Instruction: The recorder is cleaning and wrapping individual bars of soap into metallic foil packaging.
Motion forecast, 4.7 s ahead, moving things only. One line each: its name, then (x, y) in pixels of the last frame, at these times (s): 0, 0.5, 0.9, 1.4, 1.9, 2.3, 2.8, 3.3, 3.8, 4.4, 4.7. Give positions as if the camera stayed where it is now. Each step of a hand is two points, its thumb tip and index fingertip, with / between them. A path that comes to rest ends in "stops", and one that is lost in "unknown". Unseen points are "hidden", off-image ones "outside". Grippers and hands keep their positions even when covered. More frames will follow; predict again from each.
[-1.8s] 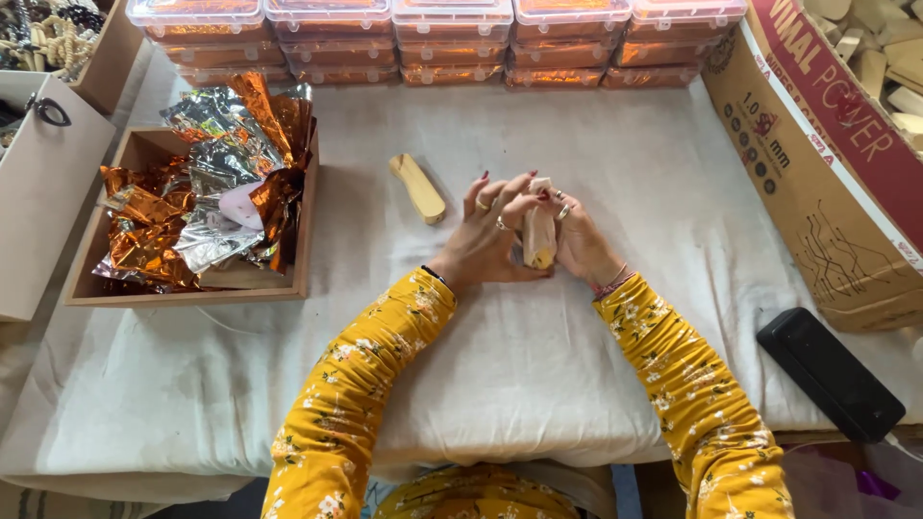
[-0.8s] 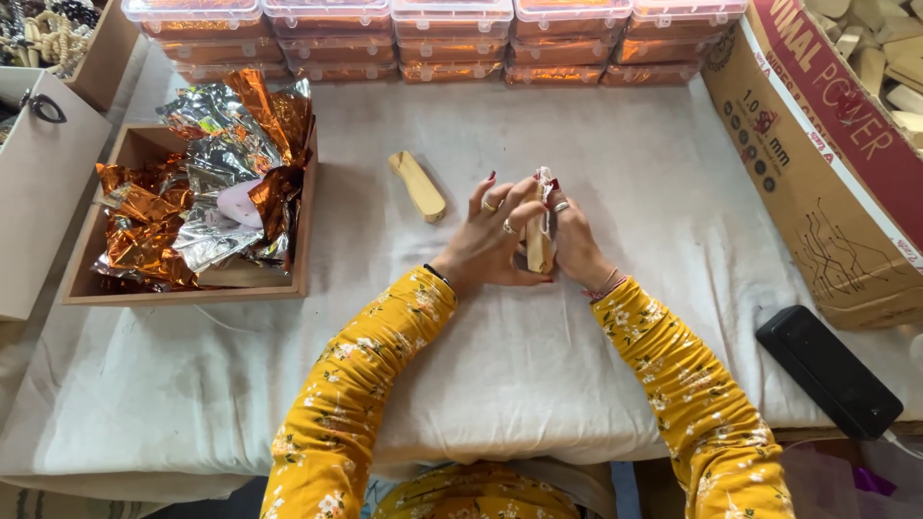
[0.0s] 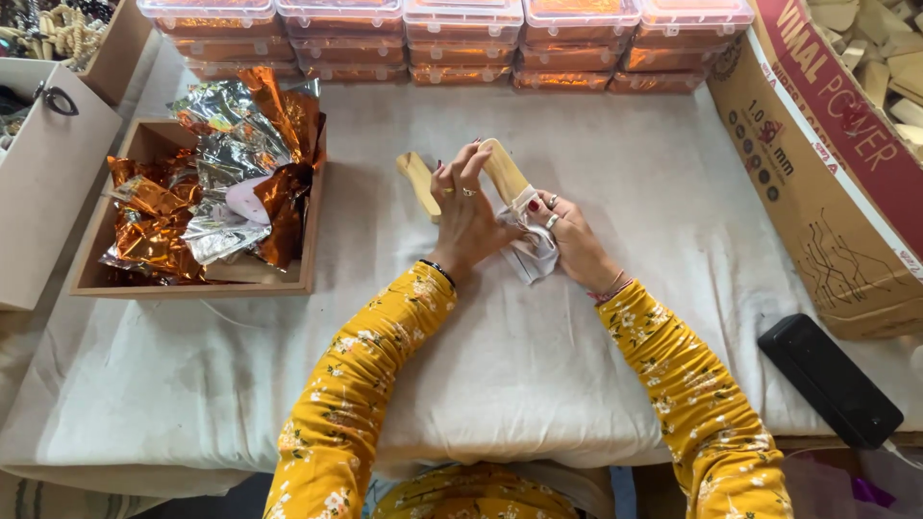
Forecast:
pale yellow soap bar: (508, 179) (545, 206) (531, 223) (537, 207) (541, 206) (543, 205) (542, 216) (533, 214) (521, 176) stops
white wiping cloth: (531, 242) (551, 241) (545, 247) (553, 237) (565, 230) (563, 229) (563, 225) (555, 226) (559, 204) (566, 209) (563, 215)
left hand: (529, 222)/(485, 149) (537, 231)/(516, 211) (543, 256)/(536, 193) (540, 228)/(532, 179) (528, 225)/(503, 224) (532, 229)/(506, 219) (540, 250)/(509, 227) (534, 253)/(500, 246) (503, 194)/(498, 208) (502, 190)/(498, 208) (490, 181)/(523, 183)
right hand: (533, 202)/(515, 198) (574, 184)/(552, 190) (560, 187)/(536, 196) (575, 182)/(547, 187) (589, 179)/(552, 187) (599, 175)/(548, 186) (598, 178)/(546, 196) (580, 185)/(539, 195) (613, 169)/(567, 175) (590, 190)/(570, 180) (576, 185)/(563, 183)

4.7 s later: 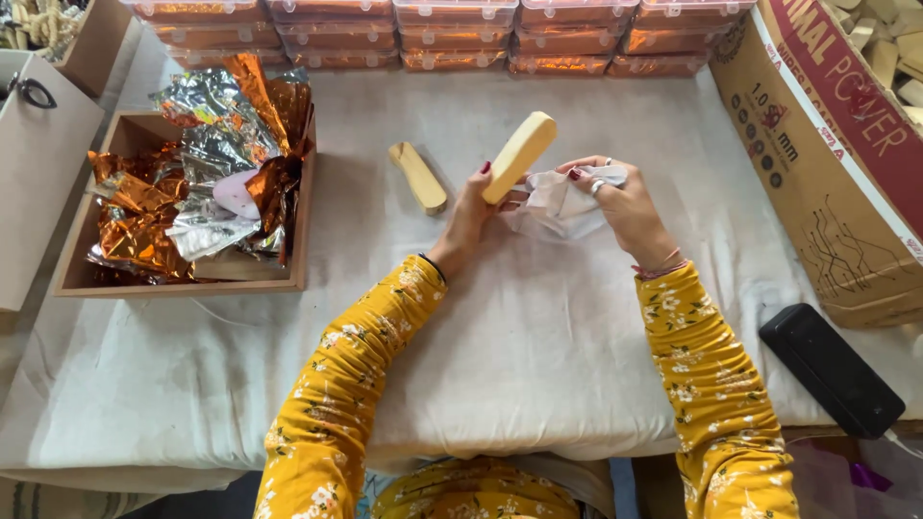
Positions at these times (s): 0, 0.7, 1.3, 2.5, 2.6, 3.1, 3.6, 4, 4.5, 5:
pale yellow soap bar: (518, 157) (518, 157) (518, 157) (520, 161) (530, 168) (522, 162) (520, 161) (540, 170) (549, 175) (540, 171)
white wiping cloth: (562, 203) (568, 206) (564, 204) (592, 210) (584, 202) (584, 184) (555, 203) (595, 158) (568, 178) (559, 171)
left hand: (487, 170)/(521, 170) (493, 174)/(513, 183) (494, 173)/(517, 177) (497, 172)/(532, 178) (504, 180)/(538, 178) (494, 172)/(535, 175) (494, 170)/(530, 169) (520, 186)/(531, 216) (530, 201)/(528, 228) (532, 201)/(534, 216)
right hand: (576, 172)/(563, 171) (589, 164)/(599, 133) (585, 205)/(589, 199) (605, 157)/(626, 176) (605, 154)/(626, 173) (566, 196)/(559, 192) (571, 204)/(567, 180) (612, 159)/(615, 152) (566, 185)/(577, 170) (557, 190)/(574, 160)

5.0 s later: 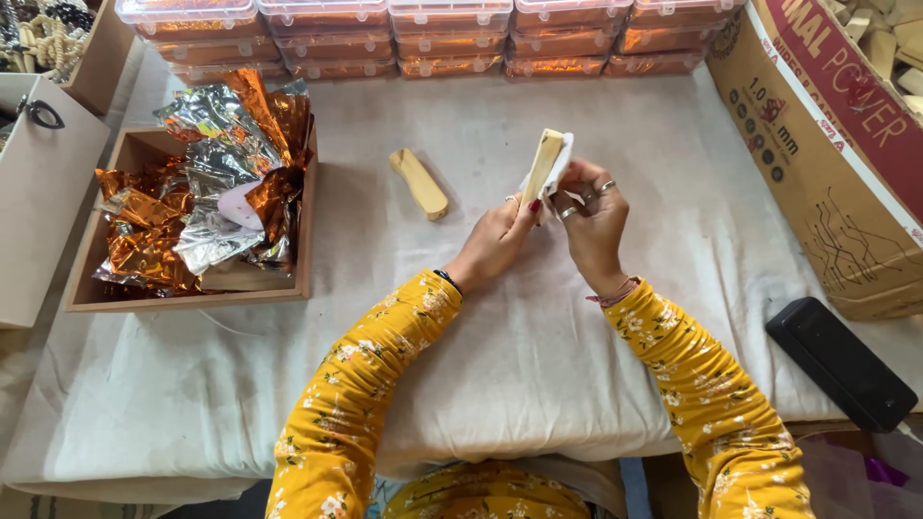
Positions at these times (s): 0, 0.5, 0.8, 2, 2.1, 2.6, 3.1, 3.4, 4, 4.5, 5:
pale yellow soap bar: (539, 172) (552, 175) (558, 192) (543, 160) (546, 164) (526, 155) (562, 200) (552, 182) (551, 201) (546, 204) (549, 220)
white wiping cloth: (558, 172) (553, 183) (578, 169) (548, 185) (555, 186) (546, 178) (582, 176) (564, 191) (566, 183) stops
left hand: (531, 202)/(534, 217) (543, 219)/(527, 204) (556, 230)/(524, 213) (533, 203)/(526, 220) (537, 210)/(523, 231) (527, 200)/(520, 227) (554, 241)/(536, 247) (545, 227)/(531, 239) (547, 240)/(521, 249) (547, 246)/(514, 254) (563, 271)/(545, 176)
right hand: (557, 191)/(572, 160) (546, 196)/(564, 185) (596, 167)/(581, 161) (554, 194)/(540, 183) (558, 188)/(546, 175) (558, 188)/(561, 170) (601, 160)/(606, 152) (568, 175)/(529, 185) (577, 166)/(538, 178) (568, 168)/(530, 185) (574, 166)/(537, 173)

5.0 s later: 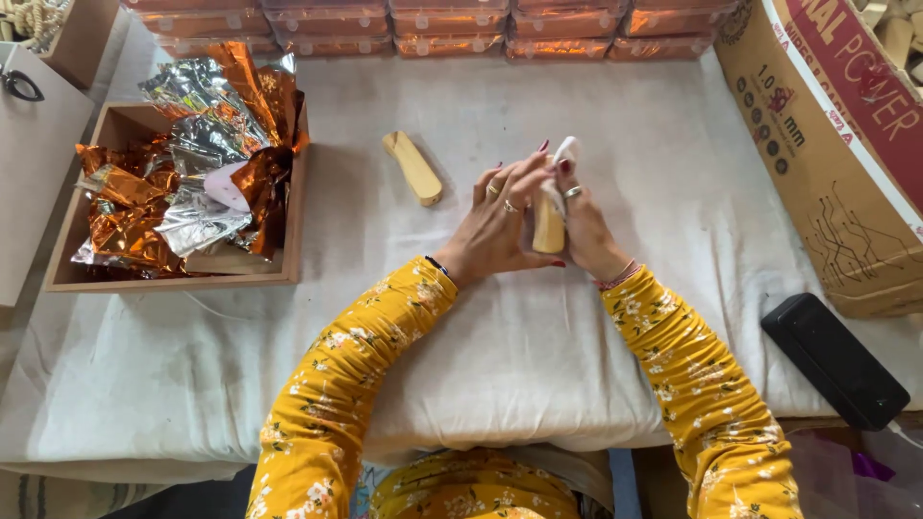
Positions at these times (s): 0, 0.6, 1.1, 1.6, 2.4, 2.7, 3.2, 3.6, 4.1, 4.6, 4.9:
pale yellow soap bar: (548, 215) (539, 227) (535, 224) (514, 196) (553, 228) (518, 190) (517, 177) (540, 218) (542, 224) (542, 238) (510, 182)
white wiping cloth: (560, 173) (550, 178) (542, 183) (520, 199) (567, 179) (535, 200) (524, 203) (559, 187) (568, 196) (551, 206) (530, 210)
left hand: (561, 266)/(544, 170) (551, 271)/(543, 177) (549, 267)/(534, 177) (537, 245)/(511, 153) (562, 285)/(552, 186) (547, 239)/(505, 139) (530, 234)/(501, 135) (547, 271)/(536, 163) (550, 279)/(545, 172) (562, 279)/(552, 176) (532, 232)/(495, 131)
right hand: (574, 159)/(536, 166) (548, 174)/(518, 185) (534, 182)/(516, 184) (522, 188)/(502, 194) (572, 166)/(534, 183) (537, 183)/(513, 197) (521, 199)/(509, 192) (568, 164)/(525, 171) (575, 165)/(517, 178) (560, 178)/(522, 178) (531, 191)/(507, 197)

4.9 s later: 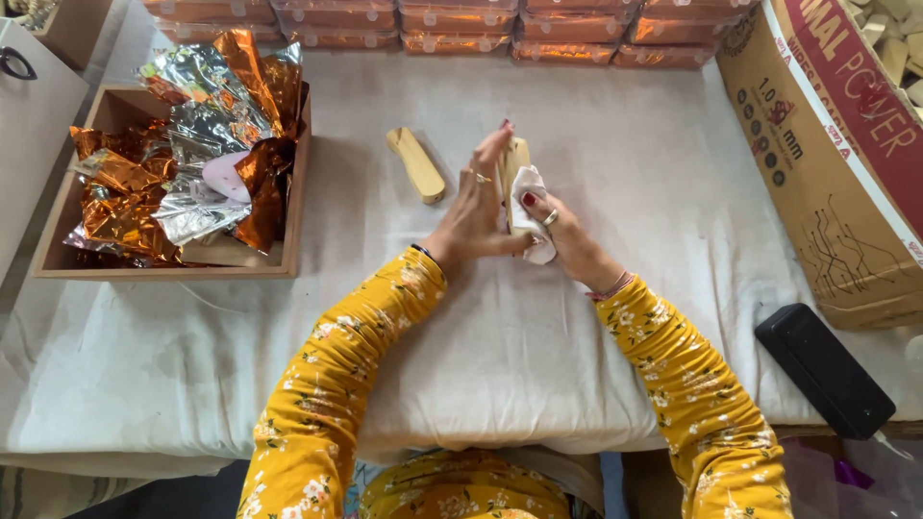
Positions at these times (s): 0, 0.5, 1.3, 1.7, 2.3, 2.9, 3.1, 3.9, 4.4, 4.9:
pale yellow soap bar: (515, 183) (516, 184) (533, 232) (524, 220) (521, 198) (525, 206) (523, 197) (504, 182) (529, 204) (540, 224)
white wiping cloth: (532, 212) (539, 214) (555, 211) (538, 202) (542, 183) (543, 212) (548, 215) (547, 157) (552, 197) (566, 190)
left hand: (534, 234)/(502, 131) (543, 235)/(499, 131) (551, 285)/(544, 170) (547, 271)/(531, 160) (552, 250)/(517, 146) (547, 262)/(530, 166) (551, 252)/(526, 162) (487, 156)/(528, 150) (510, 176)/(521, 210) (541, 202)/(528, 234)
right hand: (534, 192)/(509, 198) (546, 192)/(514, 216) (569, 165)/(523, 179) (550, 180)/(515, 183) (546, 195)/(533, 177) (551, 211)/(530, 172) (558, 190)/(528, 181) (550, 185)/(552, 167) (521, 226)/(535, 180) (562, 189)/(559, 173)

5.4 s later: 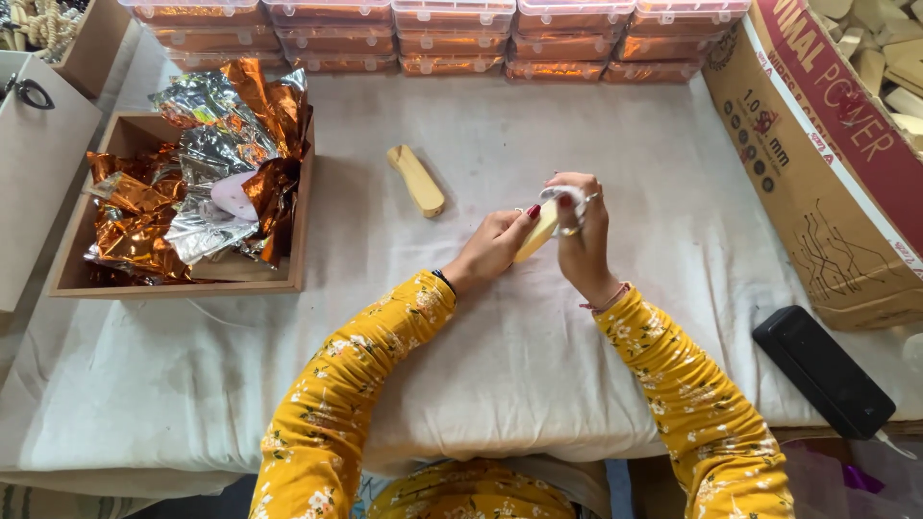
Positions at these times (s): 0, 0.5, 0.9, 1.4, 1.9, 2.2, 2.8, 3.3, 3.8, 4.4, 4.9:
pale yellow soap bar: (537, 231) (537, 190) (522, 187) (521, 188) (518, 181) (508, 177) (510, 175) (557, 160) (588, 162) (578, 161) (578, 161)
white wiping cloth: (564, 203) (517, 200) (514, 188) (519, 181) (503, 205) (518, 209) (516, 207) (571, 178) (586, 186) (525, 207) (533, 202)
yellow soap bar with brown mark: (417, 180) (417, 180) (417, 180) (417, 180) (417, 180) (417, 180) (417, 180) (417, 180) (449, 185) (510, 199) (512, 197)
left hand: (533, 210)/(531, 242) (511, 201)/(532, 214) (493, 190)/(510, 218) (501, 190)/(513, 210) (502, 190)/(514, 205) (497, 178)/(515, 189) (509, 192)/(513, 179) (497, 184)/(499, 177) (467, 233)/(443, 146) (542, 246)/(517, 182) (539, 243)/(512, 174)
right hand: (560, 197)/(554, 186) (513, 236)/(513, 193) (528, 224)/(520, 183) (541, 226)/(516, 189) (521, 232)/(504, 202) (531, 221)/(521, 189) (526, 225)/(517, 190) (568, 193)/(566, 165) (589, 186)/(579, 164) (538, 220)/(519, 187) (540, 215)/(533, 181)

